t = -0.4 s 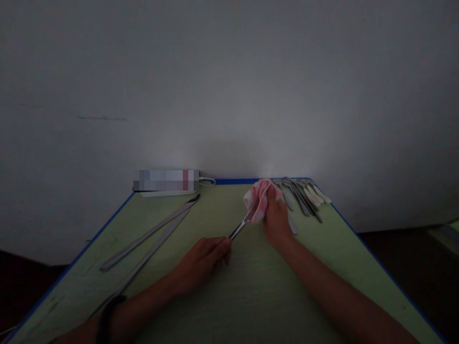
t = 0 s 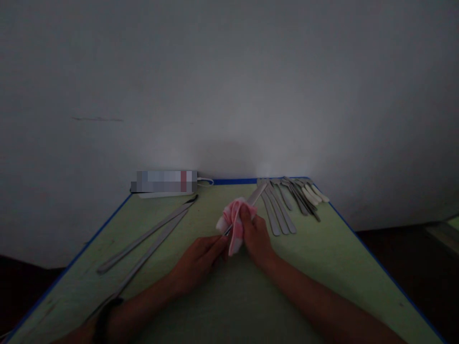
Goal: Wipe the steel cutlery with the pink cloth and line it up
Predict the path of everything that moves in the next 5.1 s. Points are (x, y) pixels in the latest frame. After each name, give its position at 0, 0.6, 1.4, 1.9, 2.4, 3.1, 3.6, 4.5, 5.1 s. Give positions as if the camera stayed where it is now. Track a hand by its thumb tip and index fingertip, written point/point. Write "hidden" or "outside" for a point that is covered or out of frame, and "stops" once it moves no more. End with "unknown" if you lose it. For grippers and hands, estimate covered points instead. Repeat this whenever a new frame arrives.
steel table knife: (242, 212) (247, 218) (252, 217) (245, 209) (246, 207) (244, 200) (242, 196) (232, 195) (224, 195)
pink and white cloth: (235, 222) (246, 212) (257, 202) (230, 228) (244, 211) (226, 228) (225, 223) (222, 194) (220, 177)
left hand: (228, 238)/(224, 261) (229, 240)/(225, 264) (232, 254)/(234, 265) (226, 234)/(222, 255) (227, 238)/(221, 261) (224, 230)/(214, 262) (218, 225)/(220, 261) (218, 228)/(213, 256) (217, 225)/(214, 251)

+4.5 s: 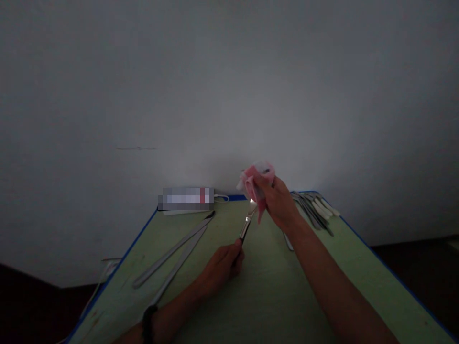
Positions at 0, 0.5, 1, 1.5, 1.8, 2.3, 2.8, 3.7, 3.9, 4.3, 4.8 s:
steel table knife: (252, 210) (244, 211) (255, 211) (238, 209) (253, 213) (235, 210) (244, 215) (253, 214) (258, 215) (261, 217) (240, 208)
pink and white cloth: (245, 210) (243, 195) (265, 182) (235, 207) (262, 187) (232, 213) (243, 204) (262, 189) (267, 186) (273, 184) (237, 203)
left hand: (241, 241)/(238, 268) (240, 239)/(238, 263) (243, 241)/(240, 265) (237, 235)/(236, 259) (242, 240)/(238, 264) (236, 234)/(233, 256) (241, 238)/(237, 262) (243, 241)/(238, 266) (246, 253)/(253, 259) (244, 268)/(253, 262) (235, 241)/(236, 257)

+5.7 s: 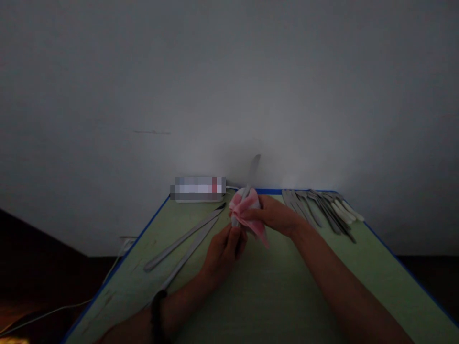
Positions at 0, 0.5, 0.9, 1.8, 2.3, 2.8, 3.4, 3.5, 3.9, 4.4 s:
steel table knife: (245, 200) (248, 195) (260, 200) (264, 208) (247, 203) (257, 206) (253, 207) (249, 208) (260, 207) (251, 207)
pink and white cloth: (246, 211) (248, 214) (262, 193) (253, 199) (249, 203) (254, 196) (260, 188) (253, 195) (271, 186) (253, 196)
left hand: (240, 226)/(243, 247) (244, 225)/(248, 249) (256, 239)/(259, 255) (254, 235)/(249, 262) (245, 228)/(242, 255) (248, 230)/(241, 262) (244, 224)/(242, 252) (243, 224)/(241, 251) (247, 225)/(241, 252) (249, 231)/(246, 258)
right hand: (243, 217)/(240, 212) (243, 225)/(239, 218) (261, 185)/(255, 185) unknown

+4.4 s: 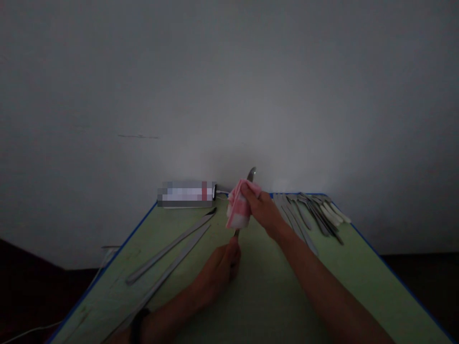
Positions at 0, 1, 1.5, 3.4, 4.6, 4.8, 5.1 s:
steel table knife: (240, 213) (273, 222) (253, 206) (244, 202) (258, 214) (258, 215) (252, 215)
pink and white cloth: (241, 203) (285, 189) hidden (244, 220) (270, 184) (267, 188) (256, 196)
left hand: (238, 238)/(235, 266) (257, 273)/(254, 290) (247, 253)/(241, 271) (247, 252)/(241, 265) (249, 259)/(254, 266) (246, 253)/(246, 271) (245, 250)/(242, 269)
right hand: (246, 185)/(236, 194) (292, 172)/(286, 177) unknown

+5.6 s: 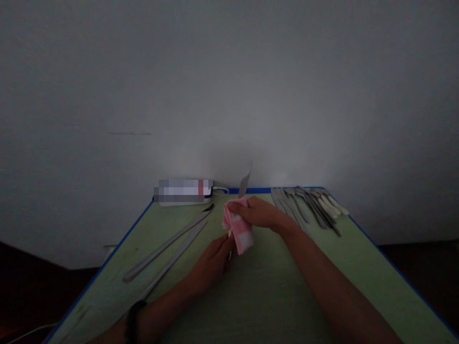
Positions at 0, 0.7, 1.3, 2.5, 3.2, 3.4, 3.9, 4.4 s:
steel table knife: (236, 211) (257, 210) (242, 211) (241, 210) (256, 219) (254, 221) (254, 225) (253, 247)
pink and white cloth: (237, 223) (269, 180) (243, 199) (242, 212) (266, 193) (262, 197) (247, 237) (264, 219)
left hand: (237, 238)/(234, 255) (246, 249)/(235, 269) (241, 242)/(235, 266) (240, 240)/(230, 263) (249, 252)/(234, 274) (248, 254)/(236, 276) (243, 258)/(240, 268) (249, 269)/(243, 285)
right hand: (227, 205)/(237, 222) (277, 162)/(270, 179) (251, 180)/(245, 202) (244, 192)/(245, 211) (279, 172)/(261, 183) (271, 176)/(258, 192) (252, 219)/(243, 236) (277, 202)/(260, 208)

